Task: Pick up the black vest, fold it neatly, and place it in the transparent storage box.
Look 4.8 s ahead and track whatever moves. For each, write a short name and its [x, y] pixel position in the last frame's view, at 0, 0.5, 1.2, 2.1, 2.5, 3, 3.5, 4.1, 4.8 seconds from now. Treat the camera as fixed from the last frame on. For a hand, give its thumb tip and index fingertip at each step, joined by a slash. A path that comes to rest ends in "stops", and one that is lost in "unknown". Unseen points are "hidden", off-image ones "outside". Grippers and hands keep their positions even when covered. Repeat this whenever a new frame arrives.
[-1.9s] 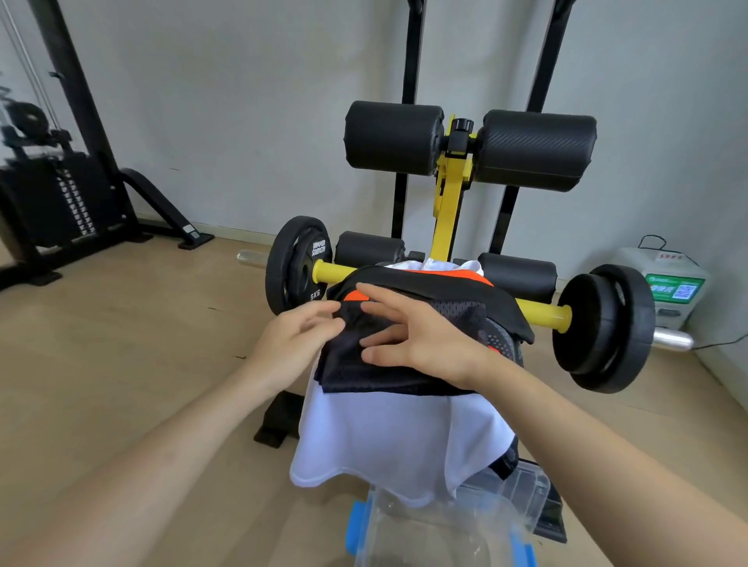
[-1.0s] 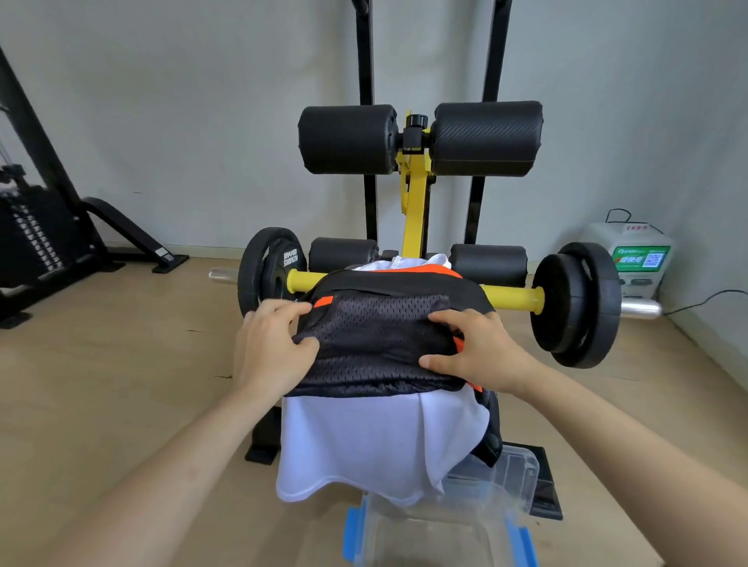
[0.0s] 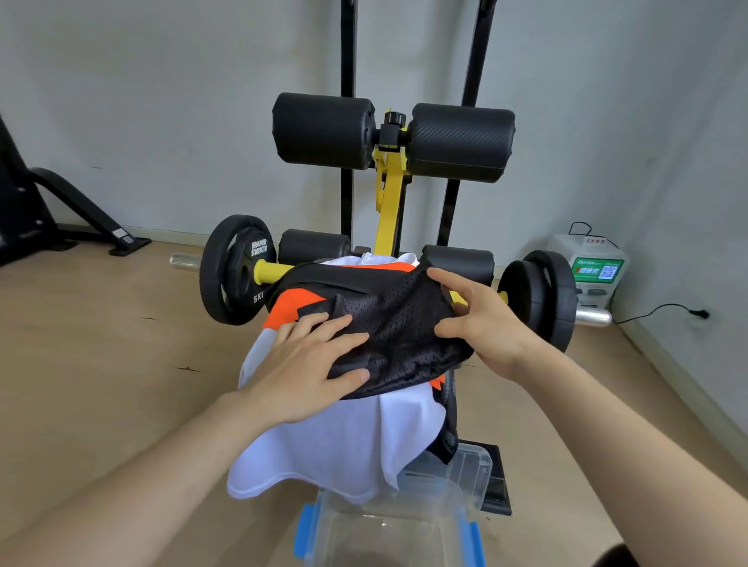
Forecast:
black mesh vest: [392, 330] [346, 349] [341, 349] [361, 452] outside outside outside [395, 559] outside
transparent storage box with blue latches: [389, 532] [389, 532] [389, 532] [389, 532] [389, 532] [389, 532] [389, 532] [389, 532] outside
left hand: [365, 371]/[370, 331] [317, 370]/[317, 330] [329, 363]/[327, 362] [361, 448]/[346, 424] [379, 565]/[352, 566] outside outside [370, 547]/[360, 537] outside
right hand: [434, 330]/[427, 272] [364, 332]/[355, 276] [360, 346]/[381, 332] [392, 426]/[382, 413] [446, 556]/[447, 548] outside outside [417, 566]/[429, 525] outside

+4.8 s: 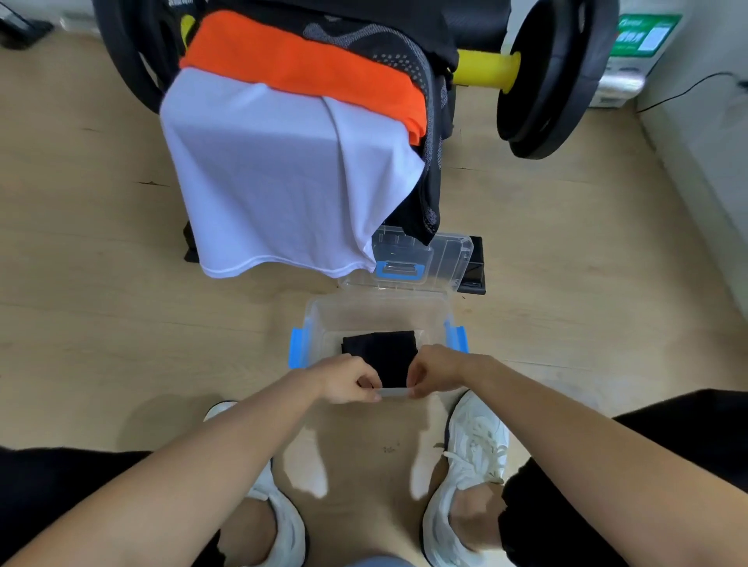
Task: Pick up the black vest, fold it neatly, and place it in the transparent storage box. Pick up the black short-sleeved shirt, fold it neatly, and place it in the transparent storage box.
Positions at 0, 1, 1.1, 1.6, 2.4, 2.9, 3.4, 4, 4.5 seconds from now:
black shirt with grey pattern: [380, 33] [380, 33] [380, 33] [371, 8] [484, 71] [462, 58] [391, 51] [420, 124] [387, 110]
left hand: [379, 398]/[379, 392] [352, 85]/[366, 70] [353, 80]/[356, 56] [366, 71]/[361, 67] [457, 48]/[412, 71] [488, 3]/[463, 8] outside [443, 75]/[431, 44] outside
right hand: [410, 393]/[411, 389] [433, 78]/[430, 82] [426, 60]/[430, 53] [460, 7]/[455, 20] outside outside [414, 126]/[427, 123] [440, 22]/[421, 45] [426, 163]/[424, 129]

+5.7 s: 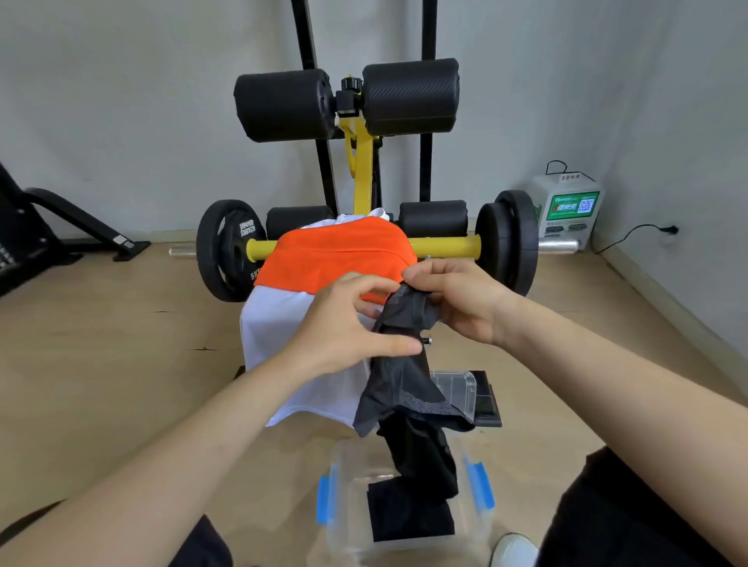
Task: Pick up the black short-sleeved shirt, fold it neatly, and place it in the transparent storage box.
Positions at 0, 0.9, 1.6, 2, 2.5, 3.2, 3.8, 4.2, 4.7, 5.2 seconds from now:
black shirt with grey pattern: [407, 386] [363, 385] [414, 376] [416, 363] [384, 357] [355, 369] [344, 363] [329, 318] [322, 260] [332, 277]
left hand: [418, 346]/[403, 294] [367, 266]/[367, 272] [406, 388]/[406, 338] [377, 337]/[366, 340] [327, 251]/[317, 271] [260, 244]/[257, 261] [240, 251]/[244, 257] [226, 191]/[226, 198] [228, 145]/[220, 151] [255, 186]/[253, 192]
right hand: [405, 280]/[403, 279] [367, 286]/[369, 275] [448, 241]/[430, 233] [496, 248]/[485, 229] [475, 253]/[479, 264] [426, 239]/[429, 213] [427, 238]/[434, 244] [402, 177]/[409, 182] [389, 133]/[389, 133] [383, 159]/[383, 162]

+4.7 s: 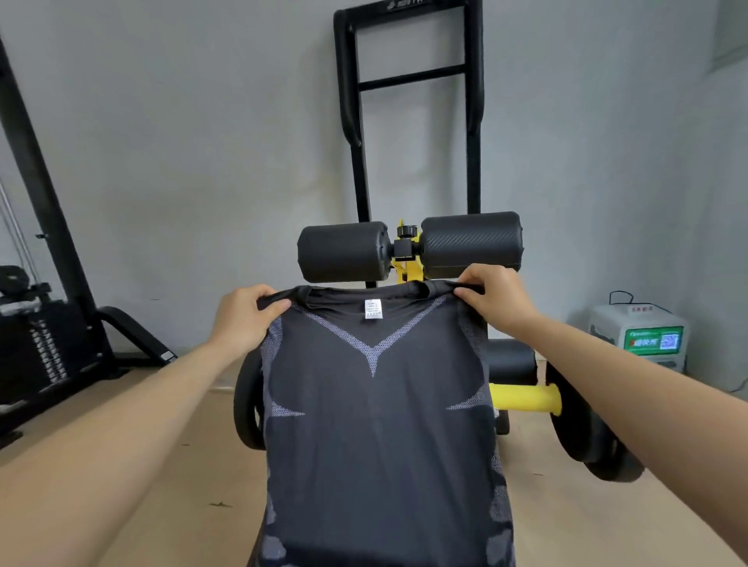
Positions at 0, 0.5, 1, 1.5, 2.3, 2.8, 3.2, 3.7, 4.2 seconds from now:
black shirt with grey pattern: [380, 438] [386, 448] [384, 498] [387, 518] [424, 524] [435, 544] [430, 528] [411, 522] [412, 524]
left hand: [287, 302]/[279, 310] [308, 334]/[305, 341] [305, 385]/[301, 393] [313, 467]/[316, 437] outside/[457, 521] outside/[458, 526] outside outside outside
right hand: [458, 290]/[459, 290] [447, 309]/[447, 312] [461, 358]/[461, 362] [478, 442]/[475, 431] [498, 548]/[493, 531] outside outside/[551, 543] outside/[551, 554] outside/[518, 557]

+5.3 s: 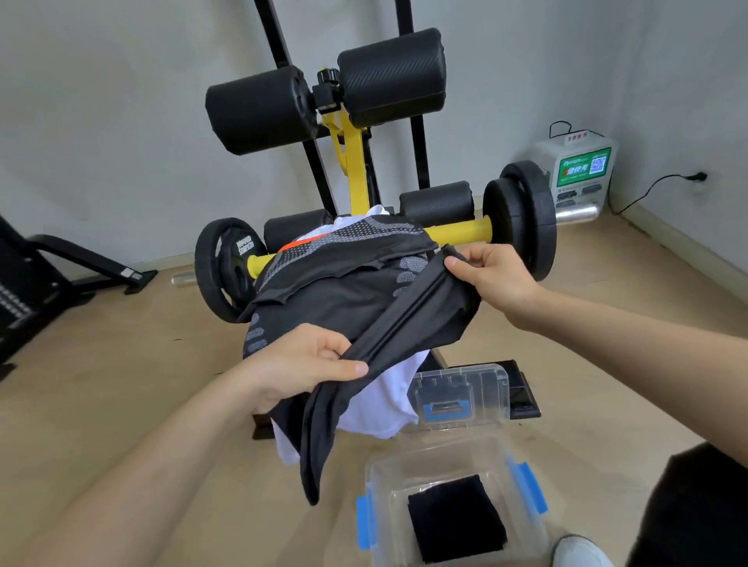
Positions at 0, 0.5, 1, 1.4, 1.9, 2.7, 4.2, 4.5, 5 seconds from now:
black shirt with grey pattern: [351, 310] [359, 299] [362, 296] [345, 300] [315, 311] [306, 318] [314, 309] [330, 300] [335, 289]
left hand: [368, 370]/[353, 380] [305, 287]/[304, 301] [320, 267]/[314, 267] [309, 304]/[303, 282] [260, 375]/[247, 377] [195, 312]/[188, 301] [271, 386]/[271, 366] [342, 362]/[339, 339] [335, 341]/[332, 332]
right hand: [444, 257]/[449, 274] [434, 257]/[445, 270] [442, 254]/[450, 265] [389, 266]/[388, 257] [313, 316]/[302, 285] [323, 315]/[317, 289] [367, 355]/[350, 325] [403, 347]/[394, 315] [422, 300]/[422, 301]

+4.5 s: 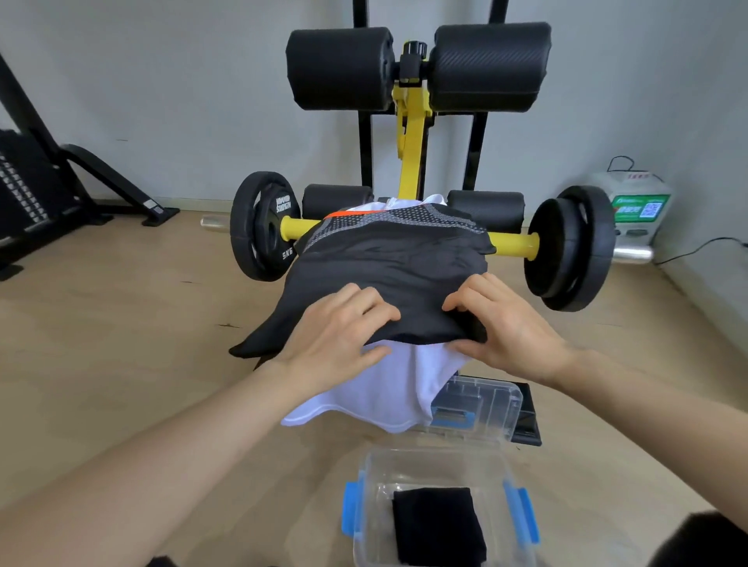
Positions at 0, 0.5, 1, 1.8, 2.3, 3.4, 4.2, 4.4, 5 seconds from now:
black shirt with grey pattern: [386, 278] [396, 268] [397, 270] [422, 268] [419, 244] [381, 239] [358, 247] [368, 249] [362, 250]
left hand: [384, 345]/[387, 321] [386, 321]/[382, 312] [375, 314]/[377, 315] [350, 274]/[359, 279] [361, 198]/[362, 205] [350, 303]/[329, 279] [239, 202]/[242, 196] [263, 232]/[262, 225] [255, 274]/[257, 273]
right hand: [449, 345]/[449, 310] [482, 301]/[484, 302] [488, 340]/[482, 318] [520, 267]/[514, 272] [498, 197]/[500, 192] [381, 255]/[377, 221] [373, 252]/[372, 224] [373, 250]/[374, 226] [355, 261]/[354, 241]

